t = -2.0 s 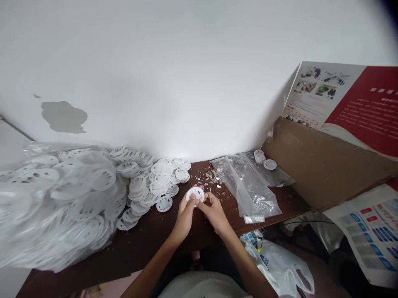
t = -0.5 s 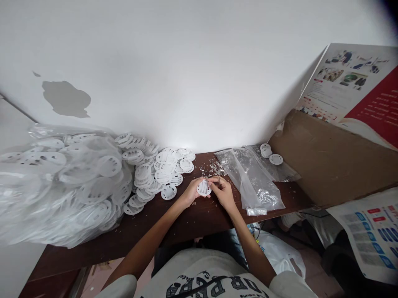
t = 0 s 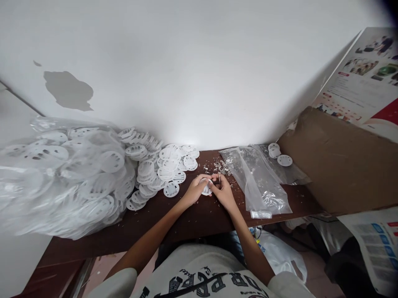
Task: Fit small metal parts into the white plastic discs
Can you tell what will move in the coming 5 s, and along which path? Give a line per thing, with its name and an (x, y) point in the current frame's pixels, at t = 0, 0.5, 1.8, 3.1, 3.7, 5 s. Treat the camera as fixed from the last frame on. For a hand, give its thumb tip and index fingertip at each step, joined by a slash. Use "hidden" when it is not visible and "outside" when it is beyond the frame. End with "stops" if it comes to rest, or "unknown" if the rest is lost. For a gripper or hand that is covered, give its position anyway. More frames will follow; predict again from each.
white plastic disc: (206, 188) (208, 189) (211, 184) (214, 190) stops
purple-handled craft knife: (220, 180) (218, 180) (239, 201) (238, 190) (236, 191) (239, 191)
left hand: (210, 179)/(211, 178) (210, 182)/(211, 177) (207, 181)/(214, 184) (213, 183)/(218, 195) stops
right hand: (211, 183)/(212, 177) (210, 182)/(211, 184) (240, 187)/(231, 179) (224, 187)/(220, 192) (220, 189)/(218, 199) (223, 189)/(220, 192)

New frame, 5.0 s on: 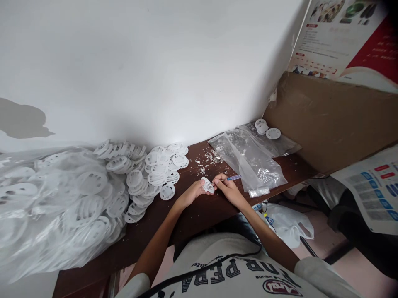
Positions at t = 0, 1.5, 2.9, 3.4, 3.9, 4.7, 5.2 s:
purple-handled craft knife: (232, 178) (233, 177) (233, 181) (232, 181) (233, 179) (226, 179) (216, 175)
left hand: (205, 179)/(214, 186) (205, 183)/(216, 187) (205, 184)/(214, 189) (205, 184)/(213, 189) (204, 184)/(213, 188) (211, 190)/(212, 175) (204, 181)/(203, 169)
right hand: (216, 180)/(214, 183) (216, 179)/(215, 184) (216, 181)/(214, 184) (216, 181)/(214, 184) (214, 181)/(212, 184) (221, 180)/(214, 179) (209, 179)/(206, 180)

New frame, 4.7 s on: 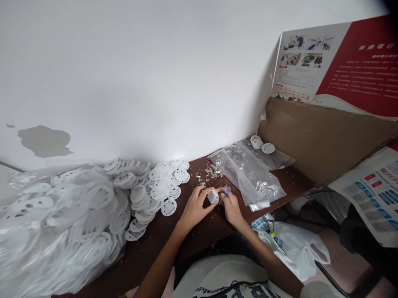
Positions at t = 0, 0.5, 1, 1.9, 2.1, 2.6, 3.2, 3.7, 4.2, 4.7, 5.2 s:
white plastic disc: (213, 196) (204, 194) (198, 190) (200, 191) (201, 191) (200, 191) (201, 191) (201, 191) (203, 192) (198, 191) (196, 191)
purple-handled craft knife: (227, 192) (217, 188) (209, 192) (208, 194) (208, 194) (208, 194) (212, 195) (211, 195) (214, 192) (217, 190) (235, 185)
left hand: (213, 203)/(213, 188) (205, 194)/(205, 183) (199, 189)/(194, 180) (203, 190)/(200, 184) (204, 191)/(201, 184) (204, 191)/(201, 185) (203, 191)/(200, 184) (205, 191)/(201, 184) (207, 194)/(205, 186) (198, 188)/(194, 185) (200, 191)/(195, 185)
right hand: (222, 193)/(215, 192) (210, 192)/(207, 193) (213, 196)/(209, 192) (211, 197)/(208, 187) (211, 198)/(207, 186) (211, 197)/(206, 187) (212, 197)/(210, 192) (213, 197)/(210, 192) (214, 199)/(210, 192) (219, 192)/(217, 186) (228, 185)/(233, 180)

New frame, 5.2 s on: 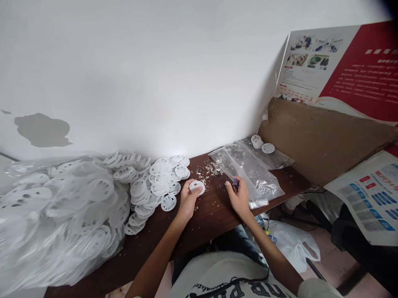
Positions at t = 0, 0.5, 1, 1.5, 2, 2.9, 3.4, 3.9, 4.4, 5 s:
white plastic disc: (197, 187) (194, 185) (202, 188) (202, 189) (202, 186) (205, 189) (205, 187) (209, 187) (209, 188) (204, 184)
purple-handled craft knife: (235, 183) (233, 179) (228, 180) (229, 182) (221, 174) (210, 167) (217, 161) (219, 166) (214, 167) (212, 171)
left hand: (201, 187)/(196, 182) (199, 185)/(196, 181) (200, 191)/(206, 185) (200, 191)/(201, 187) (197, 189)/(200, 182) (201, 190)/(205, 183) (202, 189)/(205, 184) (203, 189)/(208, 186) (204, 190)/(209, 188) (198, 188)/(202, 184)
right hand: (229, 183)/(233, 178) (231, 180)/(230, 181) (227, 183)/(228, 182) (229, 185)/(227, 184) (219, 176)/(220, 175) (207, 171)/(210, 171) (212, 164)/(214, 164) (217, 168)/(215, 167) (211, 169)/(213, 170) (208, 176)/(208, 173)

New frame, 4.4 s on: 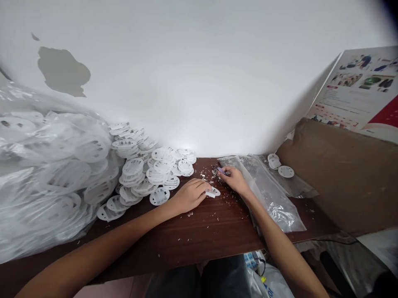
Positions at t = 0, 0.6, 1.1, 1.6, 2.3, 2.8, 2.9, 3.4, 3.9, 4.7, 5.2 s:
white plastic disc: (212, 192) (208, 185) (210, 190) (212, 192) (212, 190) (212, 191) (212, 190) (210, 192) (212, 191) (198, 173) (198, 173)
purple-handled craft knife: (223, 171) (220, 173) (215, 179) (216, 178) (216, 179) (214, 179) (214, 179) (215, 178) (217, 177) (208, 182) (207, 182)
left hand: (205, 192)/(212, 192) (199, 188)/(206, 184) (202, 191)/(207, 185) (203, 192)/(209, 186) (204, 192)/(209, 186) (203, 191)/(209, 187) (203, 191)/(210, 186) (205, 193)/(209, 191) (204, 194)/(210, 190) (201, 180)/(196, 170) (201, 179)/(197, 172)
right hand: (219, 172)/(219, 174) (215, 176)/(214, 175) (210, 184)/(209, 182) (211, 187)/(211, 185) (210, 186)/(211, 185) (210, 184)/(213, 185) (210, 185)/(213, 186) (210, 185)/(212, 185) (211, 184)/(211, 183) (208, 183)/(209, 187) (208, 182)/(207, 186)

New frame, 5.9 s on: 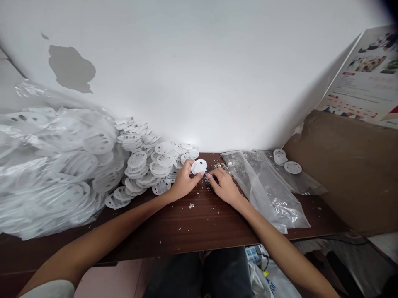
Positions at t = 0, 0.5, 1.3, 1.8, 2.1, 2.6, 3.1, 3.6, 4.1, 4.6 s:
white plastic disc: (199, 166) (199, 167) (200, 169) (198, 167) (198, 167) (198, 167) (200, 169) (197, 165) (204, 174) (206, 170)
purple-handled craft knife: (208, 175) (209, 174) (209, 176) (209, 176) (207, 175) (207, 176) (207, 178) (206, 172) (216, 170) (217, 167)
left hand: (203, 172)/(198, 166) (203, 173)/(198, 167) (203, 175)/(197, 170) (201, 173)/(197, 165) (201, 173)/(196, 164) (202, 173)/(197, 166) (203, 174)/(200, 169) (201, 170)/(196, 164) (200, 177)/(205, 177) (199, 173)/(202, 161)

